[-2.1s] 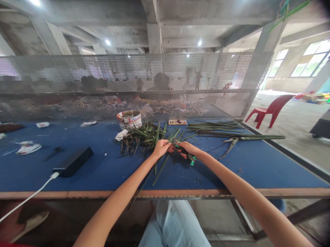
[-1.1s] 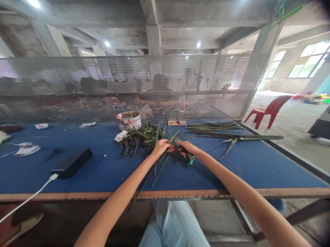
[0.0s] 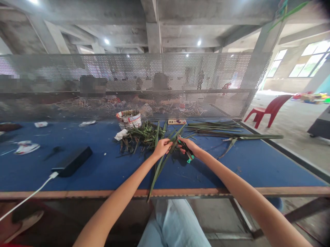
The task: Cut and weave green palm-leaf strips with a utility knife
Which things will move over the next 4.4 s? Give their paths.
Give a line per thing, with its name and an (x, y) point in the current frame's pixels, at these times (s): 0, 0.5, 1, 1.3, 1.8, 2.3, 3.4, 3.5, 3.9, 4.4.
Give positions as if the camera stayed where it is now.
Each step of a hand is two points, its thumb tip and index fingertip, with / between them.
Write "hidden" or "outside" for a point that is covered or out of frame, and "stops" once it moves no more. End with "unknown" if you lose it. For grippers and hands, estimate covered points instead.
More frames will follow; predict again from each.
long green palm leaf: (165, 156) (166, 156) (167, 154) (169, 150) (169, 151) (172, 146) (175, 140) stops
right hand: (177, 137)/(179, 144) (172, 142)/(176, 149) (179, 136)/(180, 139) (175, 141)/(179, 145) (173, 144)/(176, 149) (177, 137)/(181, 141) (177, 139)/(180, 141) (176, 140)/(179, 143) (173, 145)/(175, 149) (178, 139)/(180, 141)

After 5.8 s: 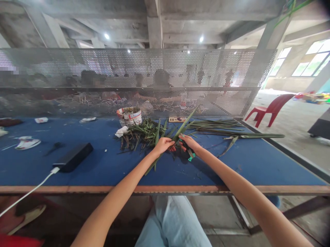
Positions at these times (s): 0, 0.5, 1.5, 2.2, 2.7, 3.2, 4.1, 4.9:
long green palm leaf: (176, 137) (175, 142) (165, 158) (159, 164) (159, 165) (159, 165) (157, 165) (165, 164)

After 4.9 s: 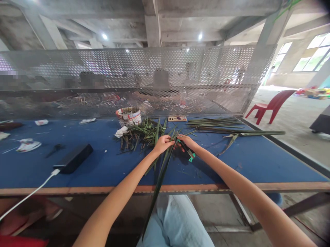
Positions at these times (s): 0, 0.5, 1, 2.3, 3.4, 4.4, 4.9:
long green palm leaf: (164, 163) (162, 159) (169, 157) (166, 154) (171, 145) (173, 142) (173, 141)

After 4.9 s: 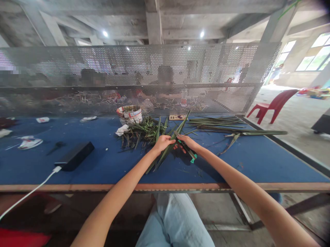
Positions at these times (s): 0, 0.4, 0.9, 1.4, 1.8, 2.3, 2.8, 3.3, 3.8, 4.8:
long green palm leaf: (174, 139) (176, 136) (175, 135) (177, 133) (175, 134) (177, 134) (175, 134) (174, 134) (172, 132) (178, 132)
right hand: (176, 137)/(177, 142) (180, 132)/(181, 136) (175, 136)/(178, 142) (180, 131)/(183, 136) (176, 135)/(179, 140) (180, 131)/(182, 135) (177, 134)/(178, 138) (174, 137)/(176, 142) (180, 138)/(181, 137) (185, 128)/(181, 130)

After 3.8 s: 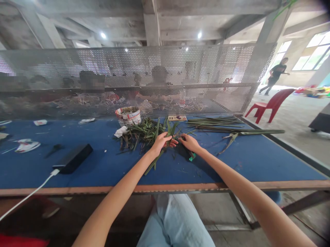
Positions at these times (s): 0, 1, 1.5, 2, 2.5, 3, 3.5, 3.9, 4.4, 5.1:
long green palm leaf: (171, 133) (177, 133) (178, 134) (172, 134) (176, 138) (177, 138) (177, 136) (178, 139) (178, 138) (174, 136)
left hand: (174, 137)/(174, 137) (177, 144)/(178, 144) (178, 144)/(177, 146) (175, 141)/(176, 142) (180, 144)/(179, 144) (180, 144)/(179, 144) (180, 143)/(179, 143) (181, 144)/(181, 146) (181, 143)/(180, 146) (175, 139)/(175, 142)
right hand: (179, 139)/(180, 137) (183, 129)/(180, 130) (181, 131)/(181, 132) (180, 128)/(177, 133) (178, 133)/(179, 133) (179, 132)/(180, 131) unknown

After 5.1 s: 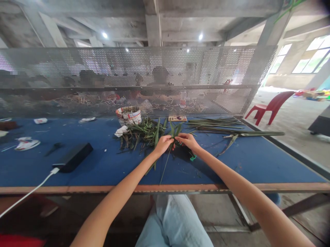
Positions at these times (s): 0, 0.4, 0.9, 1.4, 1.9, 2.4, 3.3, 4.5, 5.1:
right hand: (175, 137)/(178, 141) (176, 136)/(180, 141) (176, 137)/(178, 140) (187, 130)/(184, 128) (187, 127)/(184, 125) (176, 135)/(176, 138) (178, 133)/(177, 130) (175, 139)/(171, 134) (175, 139)/(170, 133)

